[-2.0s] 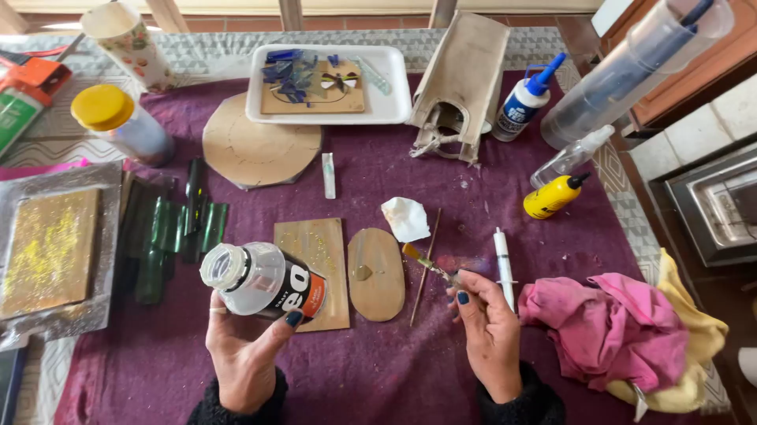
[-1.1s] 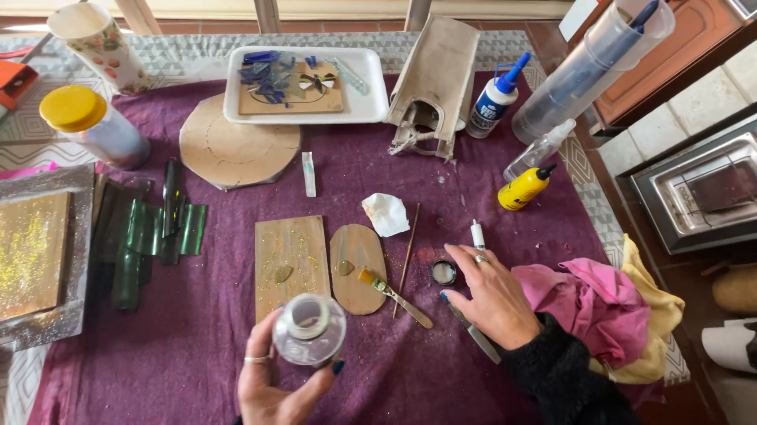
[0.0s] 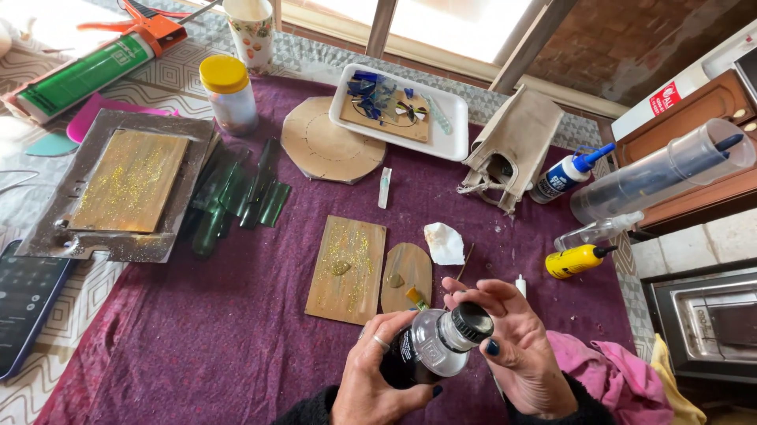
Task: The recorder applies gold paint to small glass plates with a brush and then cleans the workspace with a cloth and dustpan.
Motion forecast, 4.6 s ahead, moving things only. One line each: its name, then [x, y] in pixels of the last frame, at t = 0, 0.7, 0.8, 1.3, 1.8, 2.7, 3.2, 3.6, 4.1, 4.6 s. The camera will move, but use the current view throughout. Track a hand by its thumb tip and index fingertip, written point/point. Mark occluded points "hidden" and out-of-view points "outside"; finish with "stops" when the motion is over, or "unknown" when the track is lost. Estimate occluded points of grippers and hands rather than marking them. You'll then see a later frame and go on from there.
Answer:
clear bottle with black label: [425, 349] [426, 361] [425, 360] [416, 344] [415, 356] [409, 356] [407, 349] [409, 343] [422, 314] [440, 191]
black bottle cap: [472, 321] [484, 338] [483, 342] [472, 328] [483, 334] [465, 342] [459, 336] [456, 330] [464, 283] [463, 166]
left hand: [434, 389]/[418, 314] [419, 407]/[432, 327] [417, 409]/[432, 329] [413, 386]/[409, 308] [408, 397]/[413, 316] [402, 401]/[413, 321] [403, 390]/[405, 313] [409, 373]/[398, 303] [443, 345]/[376, 280] [401, 379]/[388, 352]
right hand: [489, 340]/[485, 290] [504, 360]/[469, 327] [496, 360]/[466, 337] [487, 347]/[457, 325] [500, 350]/[472, 325] [481, 356]/[458, 341] [481, 355]/[449, 332] [483, 347]/[447, 328] [452, 368]/[479, 231] [428, 216]/[468, 164]

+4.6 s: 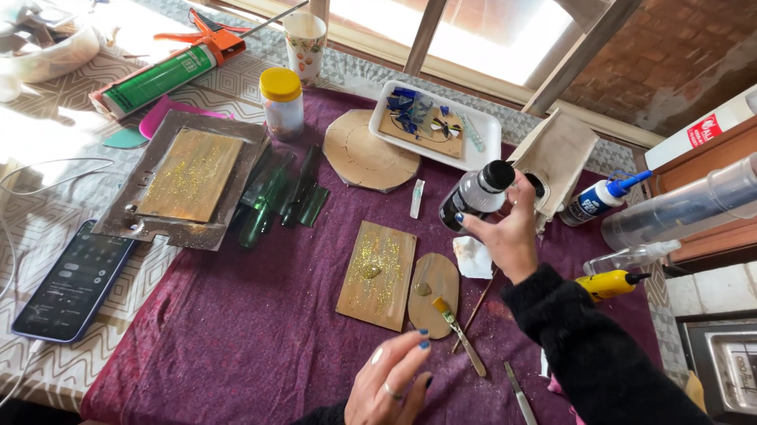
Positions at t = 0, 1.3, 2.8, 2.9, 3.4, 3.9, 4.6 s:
clear bottle with black label: [473, 198] [455, 188] stops
black bottle cap: [498, 175] [473, 163] stops
flat paintbrush: [460, 335] [468, 306] [356, 271] [353, 292] [341, 287] [336, 316] [362, 241]
left hand: [427, 375]/[418, 345] [406, 391]/[418, 382] [226, 223]/[219, 208] [231, 223]/[222, 208] [238, 225]/[229, 208] [240, 224]/[233, 208] [242, 221]/[236, 206]
right hand: [460, 221]/[502, 174] [487, 336]/[492, 329] [381, 312]/[376, 296] [372, 330]/[368, 315] [365, 325]/[356, 310] [351, 352]/[343, 338] [413, 251]/[405, 253]

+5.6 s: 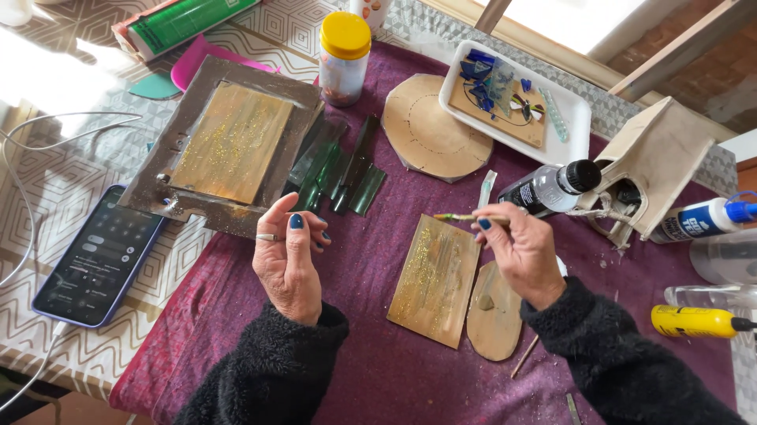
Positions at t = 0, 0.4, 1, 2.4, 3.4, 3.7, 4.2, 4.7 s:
flat paintbrush: [468, 218] [446, 264] [453, 270] [486, 262] [487, 286] [489, 289] [468, 351] [502, 253]
right hand: [481, 222]/[475, 217] [459, 262]/[451, 259] [462, 272]/[460, 264] [490, 275]/[487, 269] [503, 297]/[499, 287] [501, 300]/[498, 286] [487, 377]/[480, 365] [513, 260]/[513, 253]

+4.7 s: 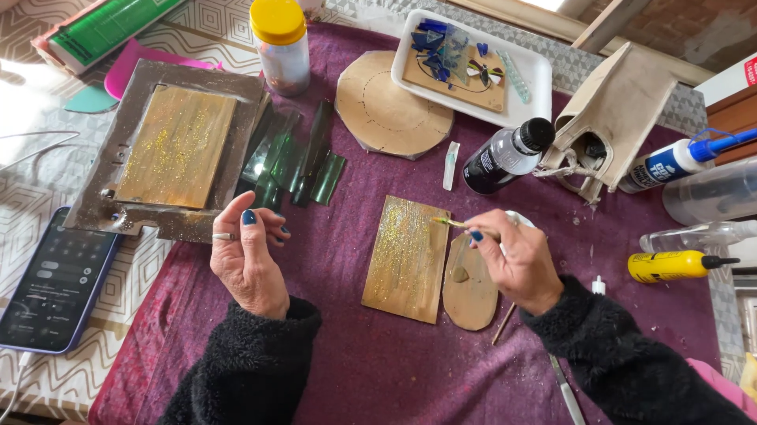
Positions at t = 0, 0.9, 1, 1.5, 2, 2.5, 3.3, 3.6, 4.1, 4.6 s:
flat paintbrush: [464, 226] [445, 277] [442, 324] [452, 238] [442, 230] [411, 266] [398, 230] [393, 254] [421, 190] [443, 306]
right hand: [475, 231]/[474, 224] [467, 293]/[464, 288] [459, 334]/[452, 323] [465, 239]/[460, 234] [456, 230]/[450, 225] [424, 262]/[418, 263] [409, 232]/[403, 227] [408, 265]/[399, 259] [432, 190]/[428, 184] [461, 310]/[452, 309]

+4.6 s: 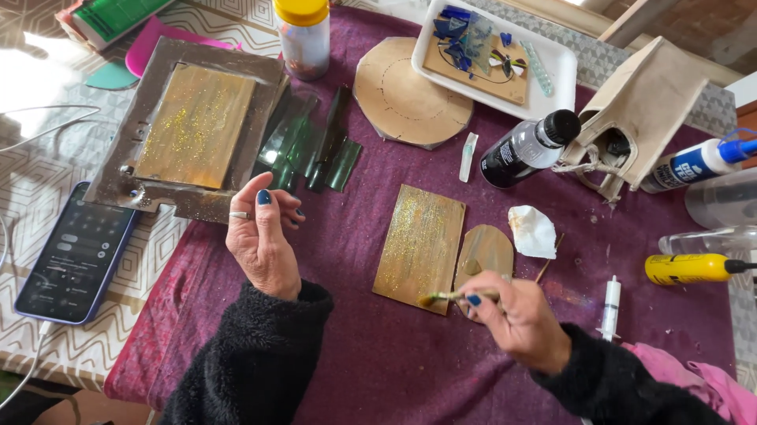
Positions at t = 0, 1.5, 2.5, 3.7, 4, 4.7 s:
flat paintbrush: [454, 296] [447, 293] [491, 295] [521, 259] [535, 241] [504, 273]
right hand: [472, 301]/[463, 299] [469, 316]/[459, 310] [505, 326]/[505, 309] [537, 256]/[531, 252] [544, 250]/[548, 240] [512, 285]/[517, 278]

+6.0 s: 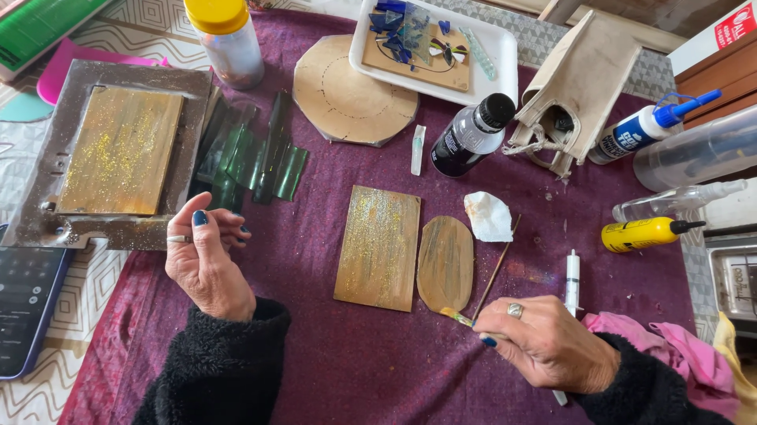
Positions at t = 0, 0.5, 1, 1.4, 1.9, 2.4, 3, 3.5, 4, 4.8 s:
flat paintbrush: [467, 322] [458, 327] [471, 252] [470, 323] [493, 230] [486, 308] [487, 228] [489, 236] [463, 280] [452, 243]
right hand: [488, 343]/[484, 330] [480, 348]/[471, 334] [484, 280]/[480, 262] [484, 341]/[480, 327] [504, 231]/[501, 224] [502, 319]/[495, 310] [497, 239]/[496, 229] [501, 250]/[501, 235] [475, 269]/[470, 274] [464, 239]/[460, 242]

